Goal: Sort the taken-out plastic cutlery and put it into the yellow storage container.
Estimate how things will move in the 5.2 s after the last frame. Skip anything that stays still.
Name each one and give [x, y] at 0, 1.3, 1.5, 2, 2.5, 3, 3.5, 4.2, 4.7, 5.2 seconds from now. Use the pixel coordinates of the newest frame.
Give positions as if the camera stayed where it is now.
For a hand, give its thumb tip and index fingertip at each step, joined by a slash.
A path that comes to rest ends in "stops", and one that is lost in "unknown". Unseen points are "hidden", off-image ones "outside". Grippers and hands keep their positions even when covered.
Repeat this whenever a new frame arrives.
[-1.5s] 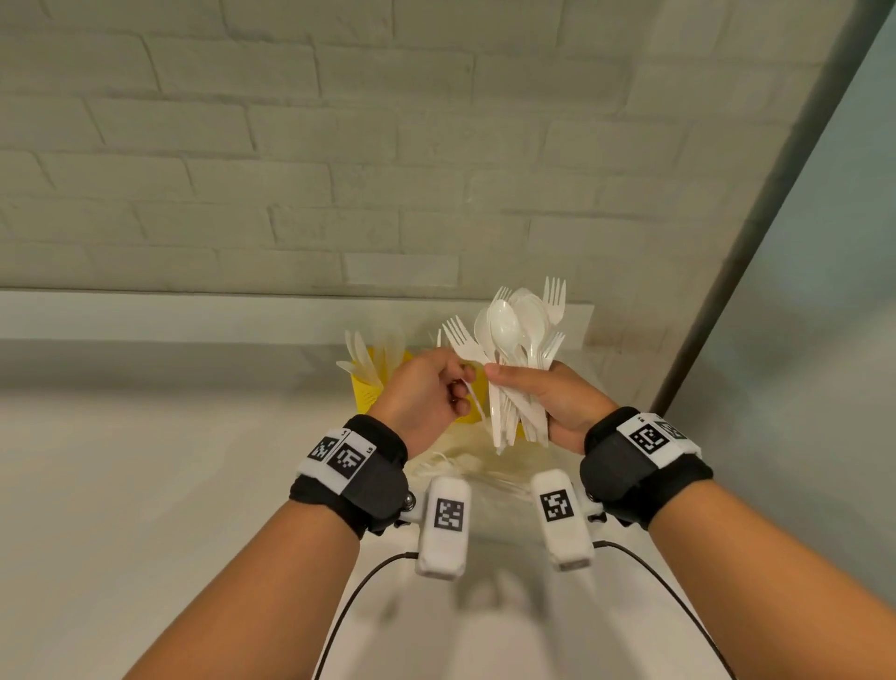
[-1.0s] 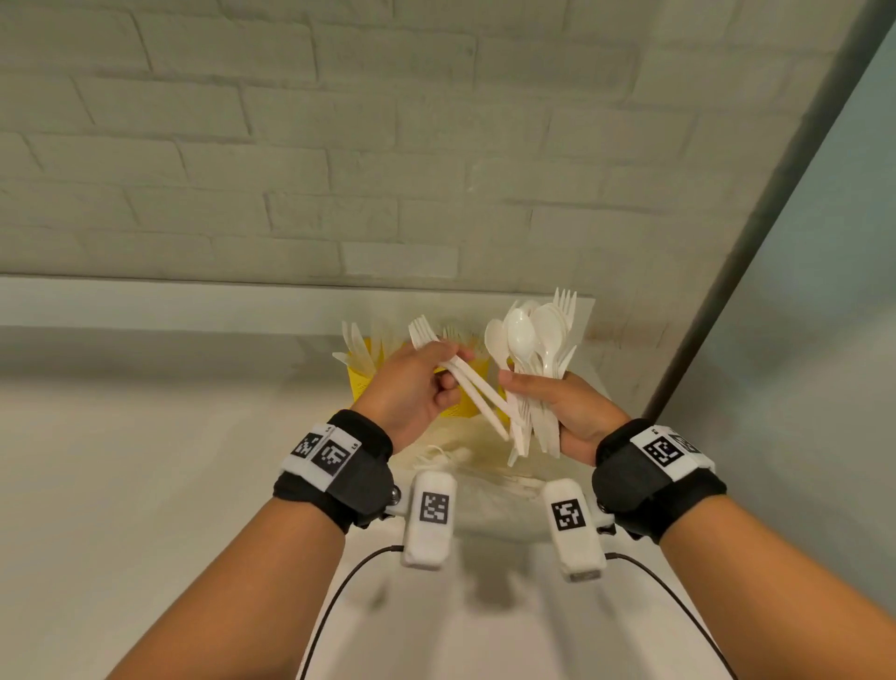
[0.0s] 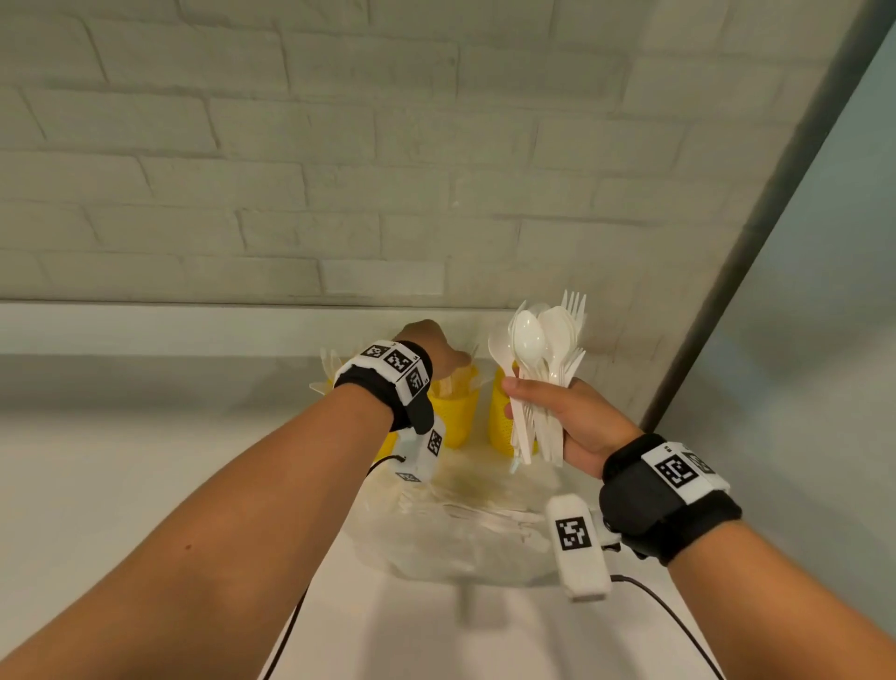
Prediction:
bunch of white plastic spoons and forks: [540, 376] [541, 377] [539, 380] [530, 387] [519, 396] [535, 401] [532, 393] [506, 409] [512, 421] [608, 394]
small bunch of white plastic spoons: hidden [478, 359] [486, 378] [479, 399] [458, 405] [471, 404] [476, 404] [446, 400] [453, 413] [496, 363]
left hand: [469, 354]/[434, 369] [461, 321]/[474, 325] [524, 319]/[498, 359] [513, 362]/[513, 348] [485, 373]/[492, 368] [492, 362]/[504, 369] [475, 351]/[473, 353] [450, 355]/[437, 347] [479, 391]/[480, 366] [513, 334]/[483, 321]
right hand: [505, 382]/[506, 376] [499, 378]/[498, 386] [497, 391]/[493, 380] [486, 409]/[481, 396] [476, 404]/[465, 392] [491, 385]/[470, 395] [491, 372]/[473, 391] [467, 423]/[451, 405] [476, 449]/[467, 438] [565, 405]/[557, 399]

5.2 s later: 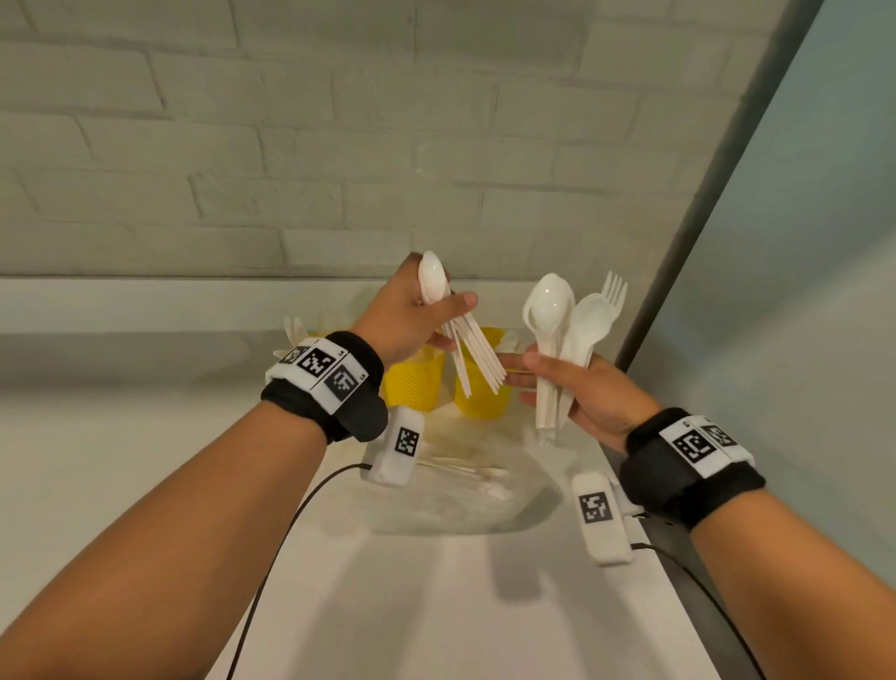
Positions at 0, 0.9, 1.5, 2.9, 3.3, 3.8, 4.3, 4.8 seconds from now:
bunch of white plastic spoons and forks: [561, 348] [605, 363] [590, 365] [542, 366] [548, 368] [550, 365] [562, 368] [550, 372]
small bunch of white plastic spoons: [458, 322] [500, 322] [502, 350] hidden hidden hidden hidden hidden
left hand: [473, 293]/[444, 282] [519, 324]/[490, 303] [504, 344]/[501, 324] [530, 316]/[519, 311] [528, 320]/[516, 308] [514, 328]/[511, 336] [507, 309]/[502, 309] [524, 321]/[500, 328]
right hand: [522, 360]/[515, 355] [566, 361]/[564, 366] [552, 359]/[550, 367] [497, 377]/[495, 364] [504, 376]/[506, 378] [515, 355]/[502, 374] [519, 358]/[504, 361] [501, 373]/[495, 377]

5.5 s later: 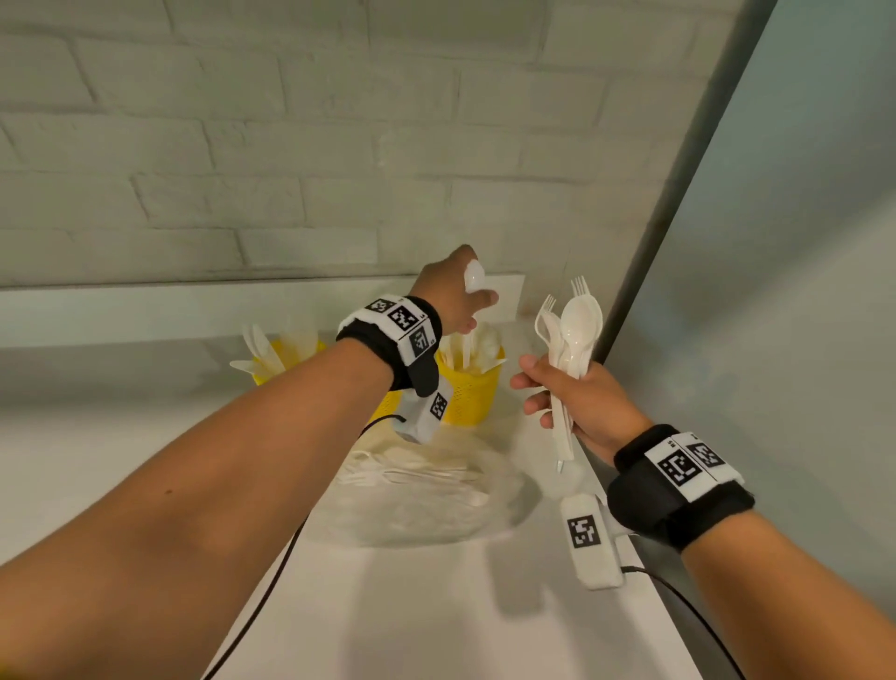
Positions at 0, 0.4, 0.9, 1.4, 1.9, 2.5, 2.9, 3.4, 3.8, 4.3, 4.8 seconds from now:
bunch of white plastic spoons and forks: [568, 365] [553, 370] [527, 370] [523, 375] [527, 371] [514, 386] [514, 397] [493, 403] [496, 396] [500, 376] [475, 351]
few white plastic spoons: [472, 307] [478, 340] hidden hidden hidden hidden hidden hidden hidden hidden hidden
small bunch of white plastic forks: hidden hidden [499, 358] [475, 370] [492, 387] [473, 391] [472, 391] [444, 383] [439, 376] [352, 296] [378, 349]
left hand: [498, 292]/[477, 271] [493, 348]/[479, 313] [485, 310]/[492, 329] [463, 291]/[495, 298] [497, 307]/[478, 273] [488, 326]/[490, 320] [490, 341]/[497, 349] [454, 330]/[440, 339] [452, 338]/[451, 342] [358, 279]/[355, 275] [408, 340]/[383, 350]
right hand: [524, 355]/[522, 363] [507, 359]/[518, 377] [488, 352]/[474, 371] [480, 349]/[474, 381] [493, 344]/[466, 370] [470, 367]/[444, 399] [475, 377]/[435, 402] [447, 400]/[430, 407] [450, 395]/[429, 405] [463, 342]/[444, 375] [444, 307]/[429, 349]

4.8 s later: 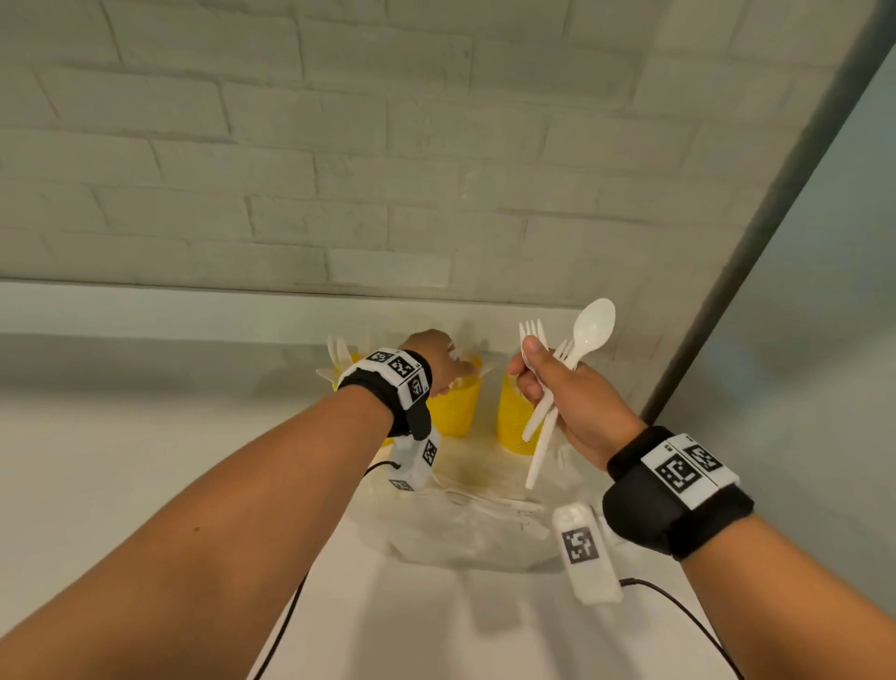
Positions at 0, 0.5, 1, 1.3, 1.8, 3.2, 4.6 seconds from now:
bunch of white plastic spoons and forks: [557, 383] [540, 390] [555, 389] [564, 392] [554, 402] [536, 313] hidden
few white plastic forks: [536, 370] [521, 377] [502, 368] [488, 393] [504, 388] [448, 338] hidden
large bunch of mixed white plastic cutlery: hidden hidden hidden hidden hidden [483, 506] [454, 513]
left hand: [479, 364]/[452, 372] [491, 313]/[470, 338] [501, 329]/[526, 352] [537, 356]/[538, 382] [532, 365]/[543, 395] [457, 344]/[461, 334] [424, 547]/[406, 466]
right hand: [529, 337]/[511, 376] [502, 352]/[488, 381] [518, 379]/[501, 385] [528, 379]/[523, 395] [513, 394]/[506, 417] [520, 317]/[523, 316] [475, 561]/[473, 467]

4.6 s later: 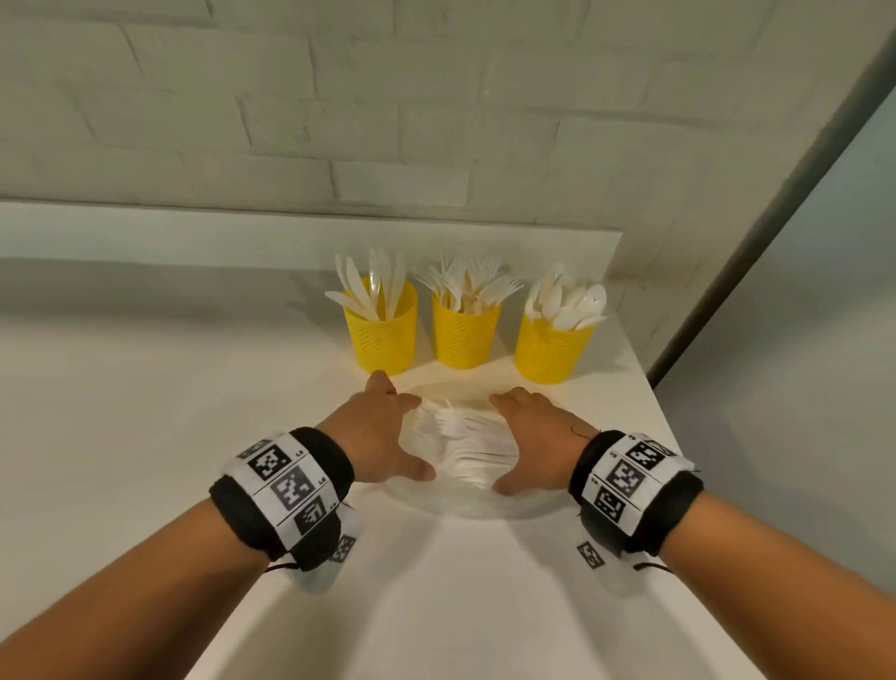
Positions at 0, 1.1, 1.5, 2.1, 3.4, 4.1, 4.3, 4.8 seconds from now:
large bunch of mixed white plastic cutlery: [469, 440] [464, 382] [487, 360] [496, 318] [496, 365] [571, 372] [614, 365] [637, 361]
stack of white plastic spoons: hidden hidden hidden [466, 305] [450, 342] [513, 338] [534, 268] [575, 279]
left hand: [439, 472]/[421, 394] [389, 440]/[386, 380] [381, 431]/[384, 375] [449, 331]/[444, 285] [451, 322]/[464, 326] [511, 314]/[501, 295] [536, 250]/[518, 227] [580, 290]/[558, 263]
right hand: [490, 486]/[489, 396] [473, 426]/[466, 391] [483, 405]/[481, 379] [468, 353]/[464, 351] [455, 346]/[448, 341] [529, 349]/[527, 352] [579, 343]/[585, 338] [608, 336]/[615, 331]

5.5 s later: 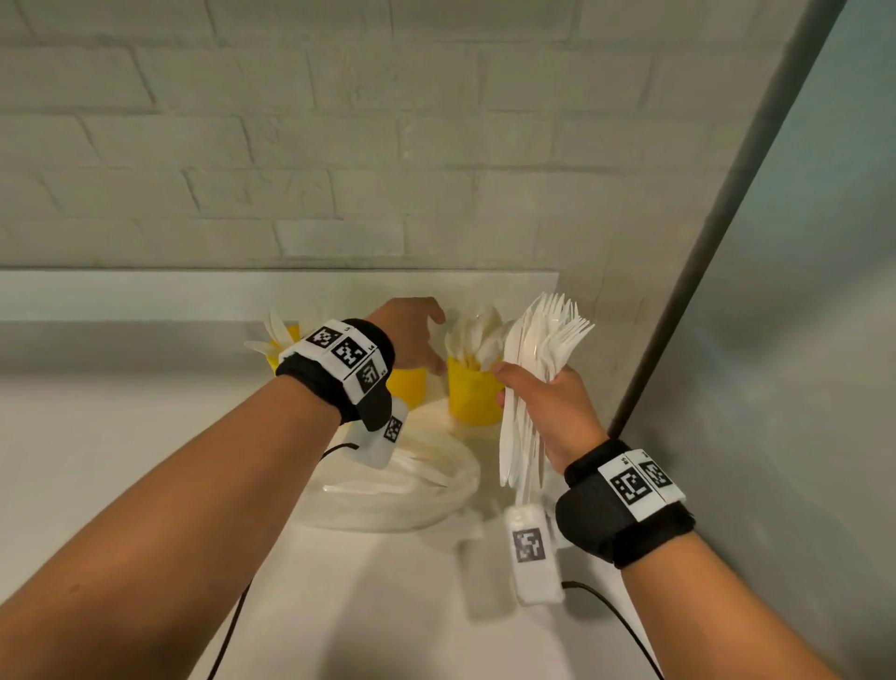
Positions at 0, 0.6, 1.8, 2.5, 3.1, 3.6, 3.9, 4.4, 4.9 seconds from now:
large bunch of mixed white plastic cutlery: [533, 381] [525, 381] [392, 415] [359, 414] [332, 429] [342, 430] [355, 406] [367, 379] [368, 366]
white plastic knives: hidden hidden [345, 389] [307, 407] [287, 406] [293, 431] [298, 464] [325, 470] [337, 463]
left hand: [447, 365]/[443, 320] [482, 334]/[468, 322] [398, 377]/[380, 380] [348, 375]/[355, 375] [331, 386]/[335, 401] [330, 382]/[343, 397] [337, 451]/[355, 412] [363, 418]/[359, 377] [359, 403]/[375, 381]
right hand: [495, 361]/[501, 353] [488, 363]/[494, 352] [345, 428]/[344, 408] [312, 382]/[318, 386] [269, 427]/[274, 402] [293, 433]/[289, 406] [310, 405]/[315, 404] [310, 357]/[333, 367] [338, 340]/[343, 342]

